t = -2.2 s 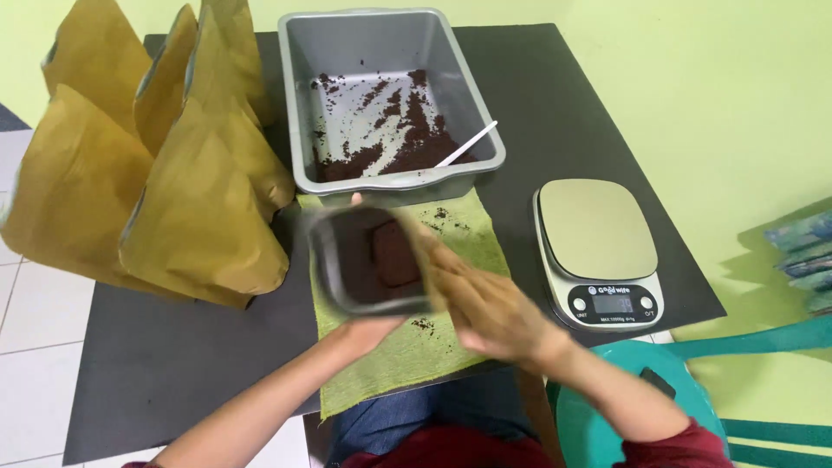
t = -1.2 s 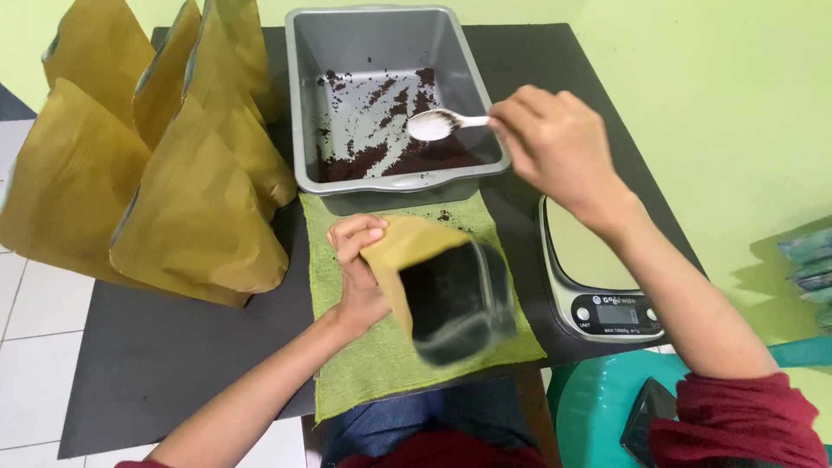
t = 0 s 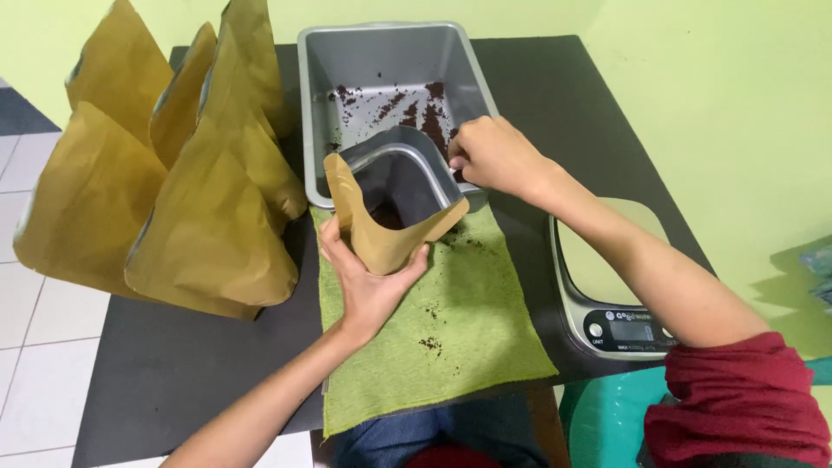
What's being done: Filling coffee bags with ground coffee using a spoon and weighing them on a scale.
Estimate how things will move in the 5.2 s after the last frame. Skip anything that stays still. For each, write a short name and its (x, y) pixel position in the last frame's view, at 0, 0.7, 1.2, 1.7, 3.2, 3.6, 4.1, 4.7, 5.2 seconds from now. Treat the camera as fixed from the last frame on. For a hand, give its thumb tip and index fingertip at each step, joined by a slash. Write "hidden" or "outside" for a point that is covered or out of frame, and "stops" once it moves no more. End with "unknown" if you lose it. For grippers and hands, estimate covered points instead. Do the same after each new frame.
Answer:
brown kraft stand-up pouch: (390, 214) (392, 213) (400, 214) (403, 214) (446, 241) (437, 233) (723, 190) stops
white plastic spoon: (454, 170) (465, 157) (464, 152) (499, 95) (478, 168) stops
left hand: (424, 252)/(343, 208) (426, 254)/(346, 208) (426, 255)/(350, 210) (431, 258)/(355, 212) (462, 302)/(403, 219) (398, 256)/(390, 216) (388, 233)/(409, 218) (413, 240)/(426, 229) (419, 243)/(421, 232)
right hand: (454, 164)/(457, 162) (487, 134)/(486, 142) (451, 156)/(449, 154) (552, 73)/(548, 85) (452, 306)/(462, 271) (482, 275)/(484, 283) (682, 242)/(665, 274) (632, 322)/(650, 331) (496, 329)/(493, 323)

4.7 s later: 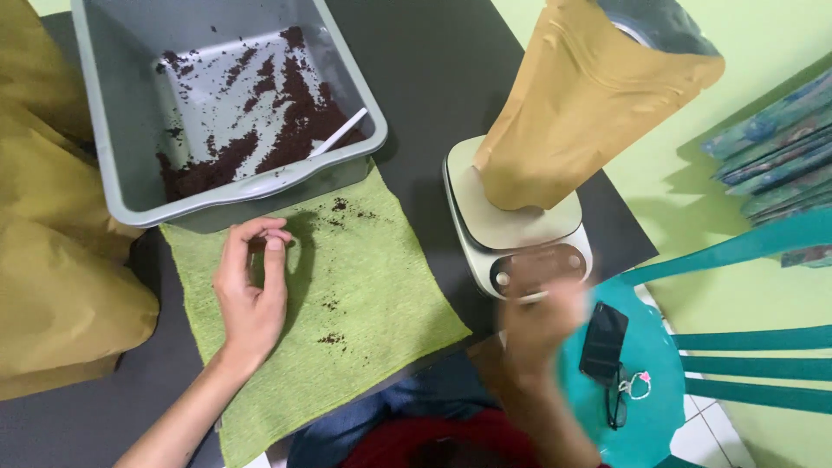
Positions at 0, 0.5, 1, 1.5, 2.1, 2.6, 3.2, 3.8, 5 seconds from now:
brown kraft stand-up pouch: (585, 110) (585, 110) (585, 110) (585, 110) (473, 126) (374, 294) (373, 320) (370, 315) (293, 207)
white plastic spoon: (337, 135) (337, 135) (337, 135) (337, 135) (337, 135) (337, 135) (286, 110) (292, 145) (351, 60)
left hand: (270, 238)/(283, 222) (281, 239)/(282, 224) (279, 235)/(279, 220) (280, 238)/(284, 216) (355, 322)/(280, 217) (318, 287)/(292, 263) (333, 318)/(319, 285) (335, 319)/(317, 283) (314, 275)/(243, 223)
right hand: (530, 270)/(547, 275) (384, 317)/(381, 310) (386, 318)/(386, 307) (570, 180)/(642, 155) (512, 197)/(488, 211) (362, 146)/(325, 133) (299, 93)/(306, 91) (304, 120)/(297, 125) outside/(398, 24)

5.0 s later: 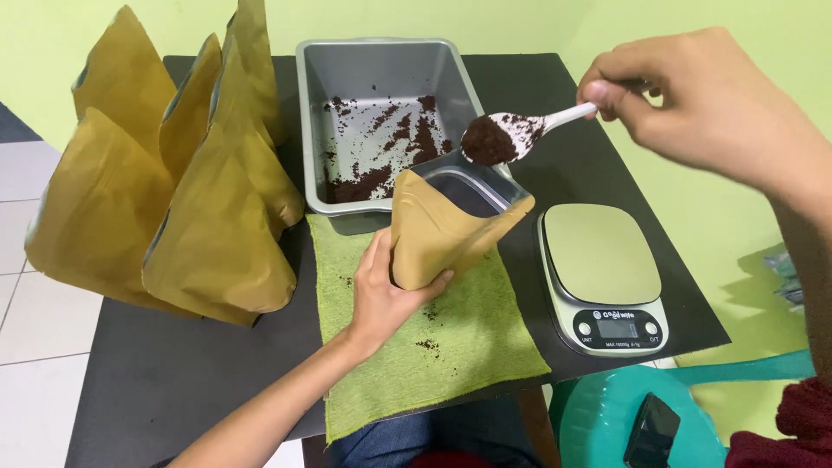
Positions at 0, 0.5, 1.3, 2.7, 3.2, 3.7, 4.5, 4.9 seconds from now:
white plastic spoon: (536, 126) (520, 135) stops
right hand: (596, 91)/(588, 110) (591, 105)/(580, 113) (594, 106)/(576, 115) (590, 109)/(568, 118) (591, 106)/(573, 115) (596, 104)/(576, 114) (593, 110)/(575, 119) (606, 113)/(577, 121)

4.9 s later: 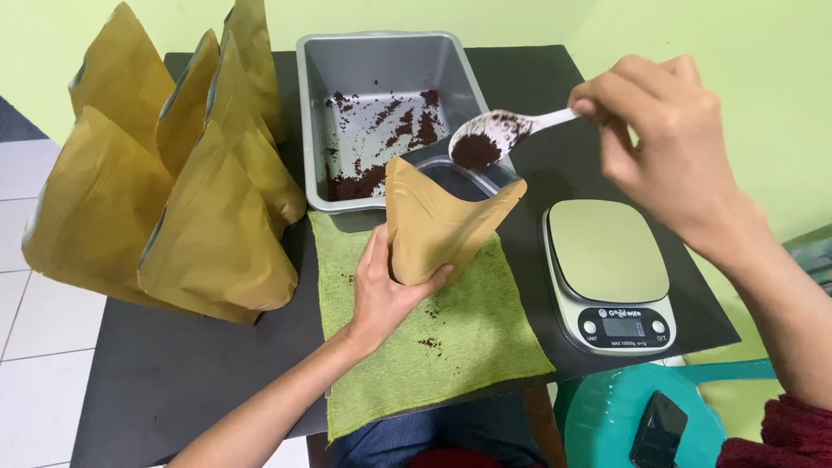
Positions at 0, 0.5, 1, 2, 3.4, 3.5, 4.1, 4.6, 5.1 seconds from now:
brown kraft stand-up pouch: (442, 217) (442, 218) (441, 217) (484, 244) (694, 198) (694, 198) (694, 198) (692, 185) (473, 223)
white plastic spoon: (525, 125) (524, 121) (489, 137) (437, 161) stops
left hand: (449, 271)/(401, 222) (449, 271)/(402, 227) (448, 275)/(399, 221) (376, 242)/(382, 199) (426, 254)/(424, 244) (427, 255)/(423, 243) (431, 256)/(428, 247) (445, 263)/(441, 235) (470, 327)/(437, 238)
right hand: (612, 105)/(582, 114) (591, 97)/(579, 113) (502, 168)/(500, 176) (509, 278)/(505, 284) (510, 339)/(519, 364) (513, 336)/(523, 364) (526, 349)/(524, 365) (703, 236)/(696, 235) (531, 252)/(519, 255)

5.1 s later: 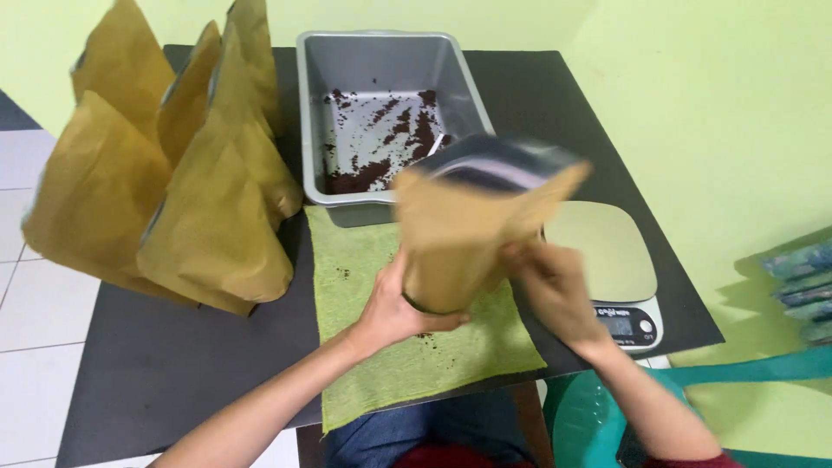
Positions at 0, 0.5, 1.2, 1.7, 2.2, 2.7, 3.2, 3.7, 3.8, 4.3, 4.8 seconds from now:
brown kraft stand-up pouch: (471, 224) (526, 320) (517, 303) (526, 309) (515, 287) (489, 249) (462, 224) (467, 230) (492, 267) (522, 301) (471, 230)
white plastic spoon: (437, 144) (421, 166) (416, 175) (432, 133) (427, 183) (448, 126) (553, 108) (536, 74) (500, 87) (434, 175) (542, 102)
left hand: (466, 325)/(435, 237) (462, 340)/(467, 275) (463, 336)/(459, 269) (462, 337)/(464, 273) (463, 332)/(458, 260) (459, 314)/(439, 236) (459, 295)/(432, 234) (459, 304)/(436, 241) (461, 321)/(447, 250) (465, 331)/(462, 265) (459, 305)/(434, 236)
right hand: (525, 253)/(514, 255) (436, 145)/(432, 143) (431, 164)/(429, 161) (462, 125)/(468, 129) (436, 166)/(442, 172) (494, 103)/(495, 125) (612, 77)/(603, 93) (604, 61)/(597, 71) (556, 82)/(545, 79) (459, 154)/(465, 160) (590, 81)/(585, 103)

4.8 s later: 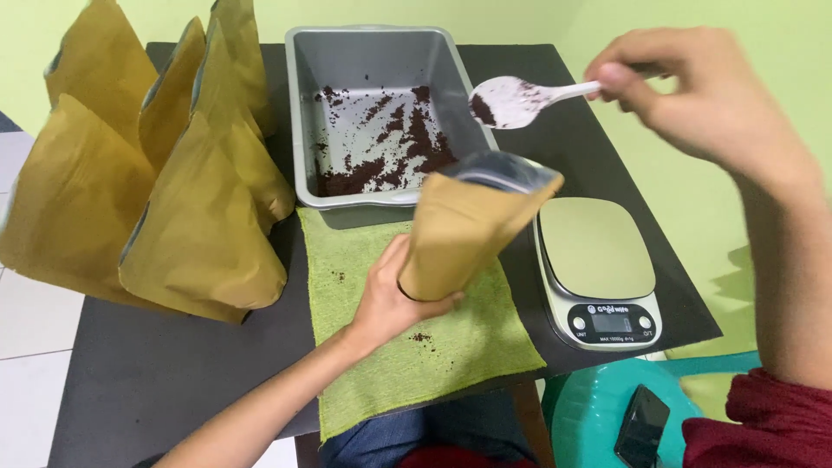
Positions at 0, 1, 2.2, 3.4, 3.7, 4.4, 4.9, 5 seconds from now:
brown kraft stand-up pouch: (471, 227) (450, 215) (478, 245) (699, 187) stops
left hand: (460, 305)/(433, 235) (446, 288)/(419, 230) (421, 270)/(444, 269) (424, 244)/(437, 231) (425, 244)/(436, 233) (424, 245)/(436, 233) (417, 248)/(430, 237) (418, 249)/(431, 237)
right hand: (594, 72)/(588, 95) (488, 167)/(485, 172) (511, 276)/(522, 280) (651, 258)/(640, 236) (449, 160)/(424, 157) (453, 170)/(434, 160) (425, 185)/(429, 167) (419, 179)/(424, 162)

